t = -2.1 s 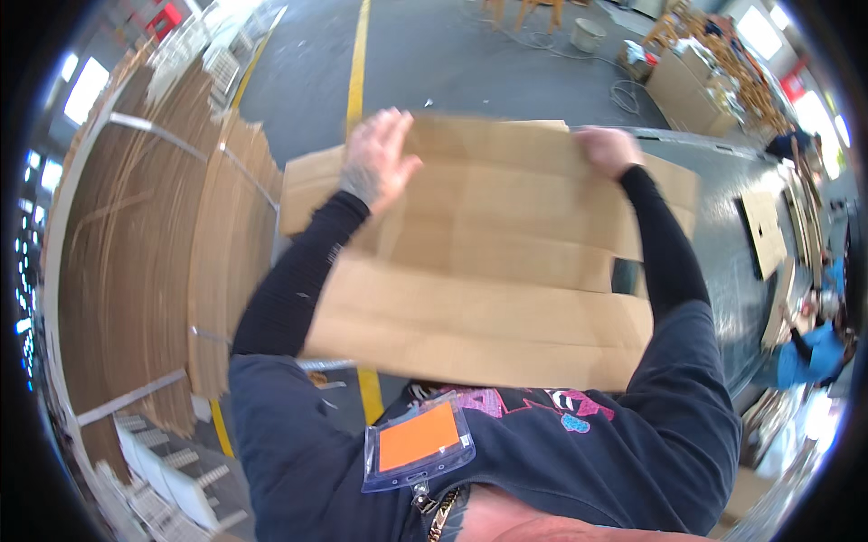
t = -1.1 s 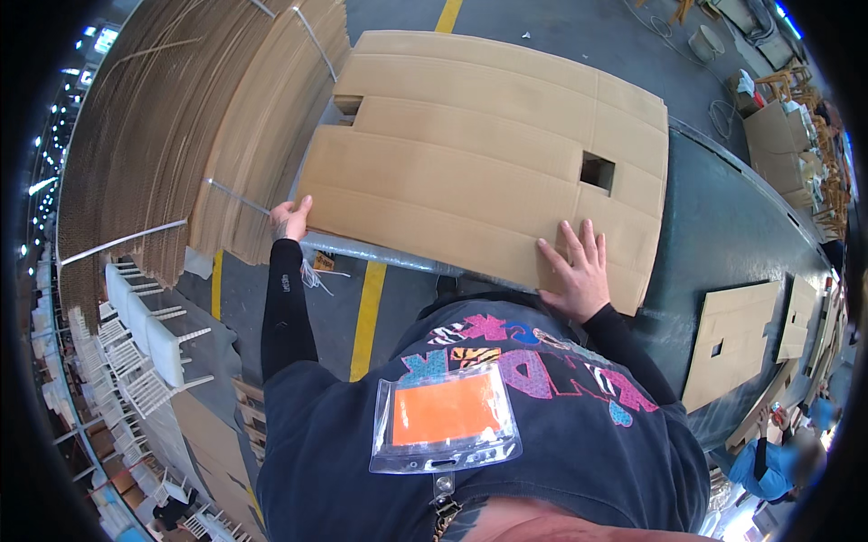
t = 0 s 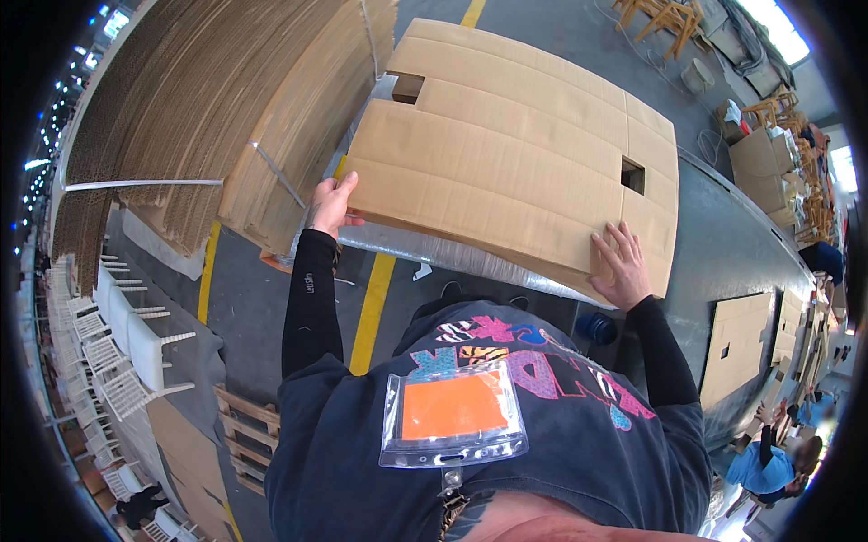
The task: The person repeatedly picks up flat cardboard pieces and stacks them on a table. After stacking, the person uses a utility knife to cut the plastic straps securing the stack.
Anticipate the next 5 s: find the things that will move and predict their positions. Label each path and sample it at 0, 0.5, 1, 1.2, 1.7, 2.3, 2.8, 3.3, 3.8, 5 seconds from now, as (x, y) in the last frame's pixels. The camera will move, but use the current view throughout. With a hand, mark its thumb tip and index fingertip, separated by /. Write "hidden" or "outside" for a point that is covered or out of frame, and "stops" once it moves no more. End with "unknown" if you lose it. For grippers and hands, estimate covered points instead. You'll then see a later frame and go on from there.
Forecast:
flat die-cut cardboard sheets: (522, 149) (542, 187) (543, 183) (522, 184) (520, 179) (520, 184) (520, 182) (532, 205) (534, 210) (644, 203)
left hand: (355, 173)/(354, 189) (430, 246)/(452, 208) (441, 248)/(455, 238) (465, 265)/(464, 261) (453, 253)/(466, 241) (462, 271)/(473, 251) (477, 257)/(482, 241) (516, 117)/(507, 93) (527, 129)/(507, 99) (578, 87)/(588, 55)
right hand: (593, 278)/(593, 237) (594, 289)/(590, 255) (586, 284)/(575, 270) (539, 251)/(541, 232) (454, 188)/(453, 150) (471, 142)/(473, 107) (474, 158)/(475, 127) (504, 176)/(517, 145) (508, 179)/(524, 147) (710, 179)/(706, 173)

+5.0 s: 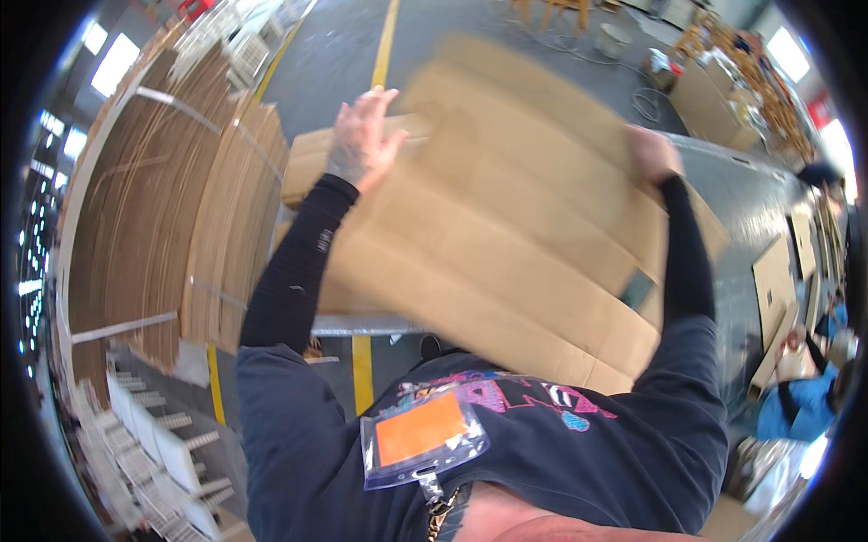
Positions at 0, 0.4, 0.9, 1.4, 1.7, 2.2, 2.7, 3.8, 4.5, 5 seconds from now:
flat die-cut cardboard sheets: (509, 217) (727, 296) stops
flat die-cut cardboard sheets: (315, 169) (456, 205) (432, 216) (414, 228) (408, 233) (428, 235) (431, 250) (394, 259) (382, 280) (404, 278)
left hand: (402, 130)/(394, 94) (413, 295)/(410, 232) (302, 267)/(283, 278) (304, 267)/(293, 271) (296, 278)/(284, 283) (367, 330)/(364, 279) (346, 305)/(368, 277) (352, 341)/(354, 334) (352, 372)/(355, 363) (360, 372)/(365, 361)
right hand: (631, 135)/(628, 130) (808, 266)/(819, 274) (597, 260)/(601, 254) (598, 290)/(606, 284) (589, 294)/(607, 277) (610, 303)/(629, 289) (509, 327)/(510, 282) (364, 273)/(352, 245) (357, 264)/(350, 230) (367, 219)/(372, 186)

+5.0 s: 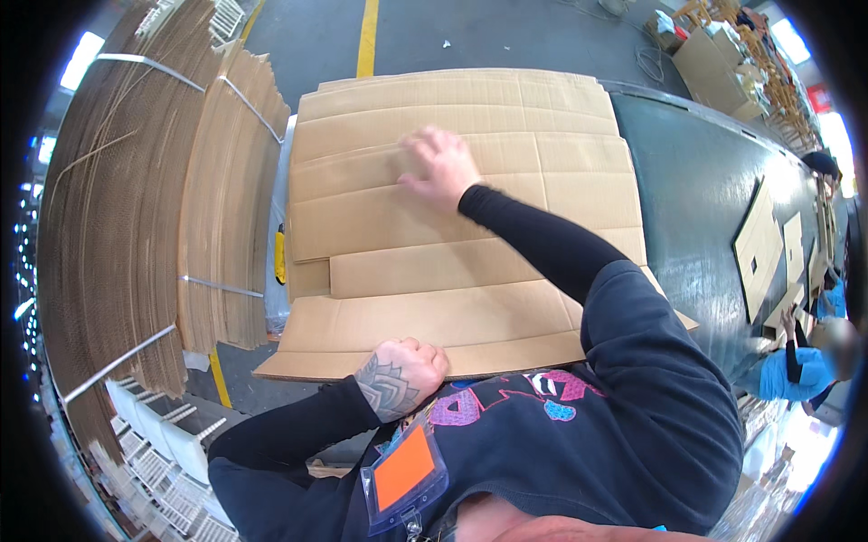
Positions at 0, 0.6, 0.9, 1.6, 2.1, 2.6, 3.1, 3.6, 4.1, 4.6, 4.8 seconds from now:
flat die-cut cardboard sheets: (461, 251) (524, 208) (543, 194) (646, 180) (760, 255) stops
flat die-cut cardboard sheets: hidden hidden hidden (482, 181) (472, 201) (477, 198) (461, 205) (476, 216) (473, 231) (457, 230) (457, 237)
left hand: (426, 372)/(431, 358) (424, 153)/(418, 96) (431, 168)/(414, 123) (416, 93)/(397, 58) (291, 251)/(246, 266) (302, 270)/(275, 279) (284, 284)/(258, 288) (378, 310)/(394, 292) (418, 331)/(424, 324) (411, 328)/(425, 308) (422, 339)/(432, 310)
right hand: (402, 180)/(408, 140) (525, 154)/(513, 121) (529, 160)/(524, 125) (725, 144)/(727, 134) (655, 237)/(661, 217) (649, 251)/(676, 236) (542, 292)/(532, 255) (559, 305)/(535, 285) (409, 211)/(394, 164) (408, 242)/(394, 202) (404, 227)/(394, 196)

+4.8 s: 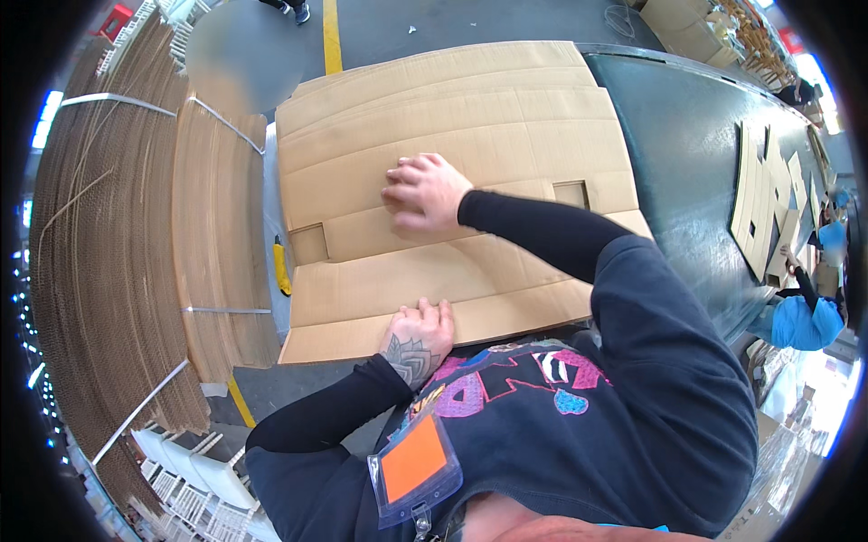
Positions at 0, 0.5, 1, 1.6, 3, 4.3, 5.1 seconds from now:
flat die-cut cardboard sheets: (454, 224) (459, 225) (488, 199) (489, 210) (781, 172) (761, 184) (761, 184)
flat die-cut cardboard sheets: hidden hidden hidden hidden (486, 165) (460, 178) (458, 168)
left hand: (435, 329)/(441, 299) (417, 308)/(426, 293) (492, 312)/(494, 295) (400, 163)/(389, 122) (345, 235)/(312, 247) (321, 241)/(295, 256) (338, 263)/(285, 251)
right hand: (400, 221)/(386, 192) (403, 215)/(384, 180) (495, 134)/(484, 85) (523, 138)/(494, 101) (770, 152)/(769, 140) (613, 183)/(625, 189) (638, 178)/(646, 182)

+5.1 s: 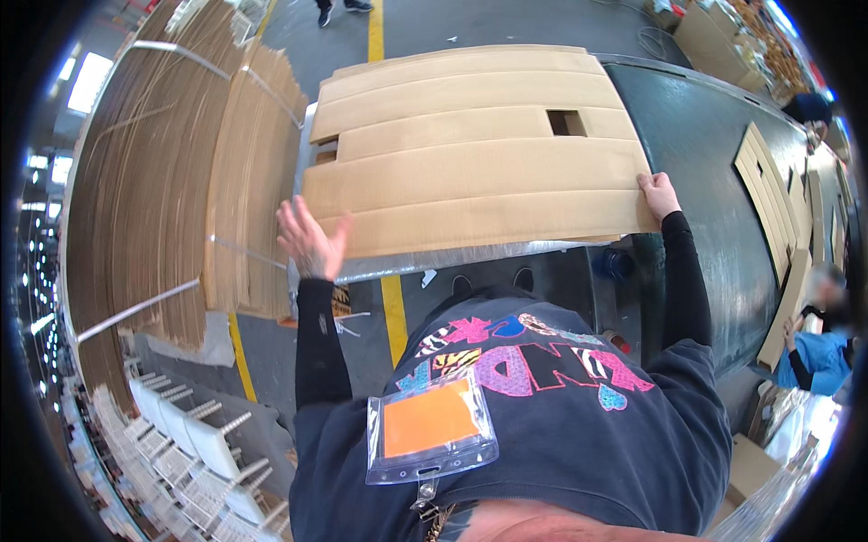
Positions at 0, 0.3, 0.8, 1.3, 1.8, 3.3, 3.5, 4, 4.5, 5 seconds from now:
flat die-cut cardboard sheets: (468, 156) (487, 160) (500, 168) (457, 180) (433, 160) (451, 179) (473, 169) (503, 160) (541, 175) (666, 151)
left hand: (348, 220)/(302, 205) (378, 229)/(396, 197) (377, 246)/(394, 223) (421, 264)/(419, 260) (415, 260)/(418, 251) (445, 293)/(450, 275) (465, 283)/(471, 265) (422, 133)/(409, 104) (425, 131)/(412, 113) (353, 110)/(329, 92)
right hand: (636, 171)/(645, 178) (627, 178)/(648, 169) (590, 233)/(576, 209) (536, 248)/(527, 224) (408, 196)/(394, 167) (448, 117)/(454, 79) (503, 125)/(501, 88) (514, 126)/(506, 95) (506, 114)/(515, 109) (747, 158)/(745, 157)

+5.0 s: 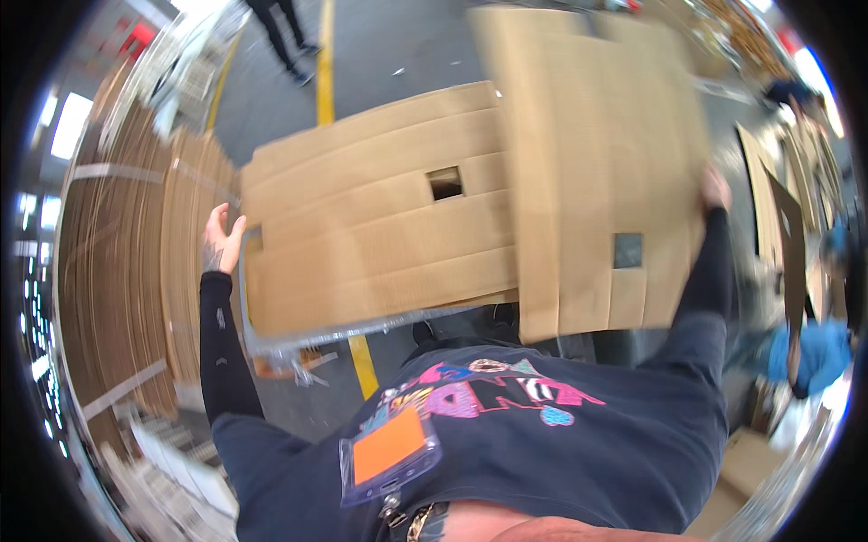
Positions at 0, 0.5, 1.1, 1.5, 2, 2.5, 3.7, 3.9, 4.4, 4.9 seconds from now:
flat die-cut cardboard sheets: (604, 176) (710, 216) stops
flat die-cut cardboard sheets: (380, 217) (380, 217) (404, 228) (384, 232) (385, 232) (389, 246) (373, 264) (369, 270) (375, 264) (409, 264)
left hand: (257, 211)/(239, 195) (280, 283)/(248, 291) (266, 276)/(247, 290) (315, 317)/(308, 279) (292, 310)/(299, 286) (314, 325)/(328, 308) (324, 347)/(328, 334) (330, 356)/(334, 342) (306, 335)/(315, 323) (336, 293)/(347, 259)
right hand: (708, 162)/(706, 161) (666, 211)/(666, 210) (543, 242)/(544, 253) (547, 243)/(541, 258) (487, 285)/(509, 235) (480, 301)/(466, 288) (321, 264)/(312, 241) (320, 234)/(312, 207) (327, 248)/(317, 221) (429, 196)/(429, 166)

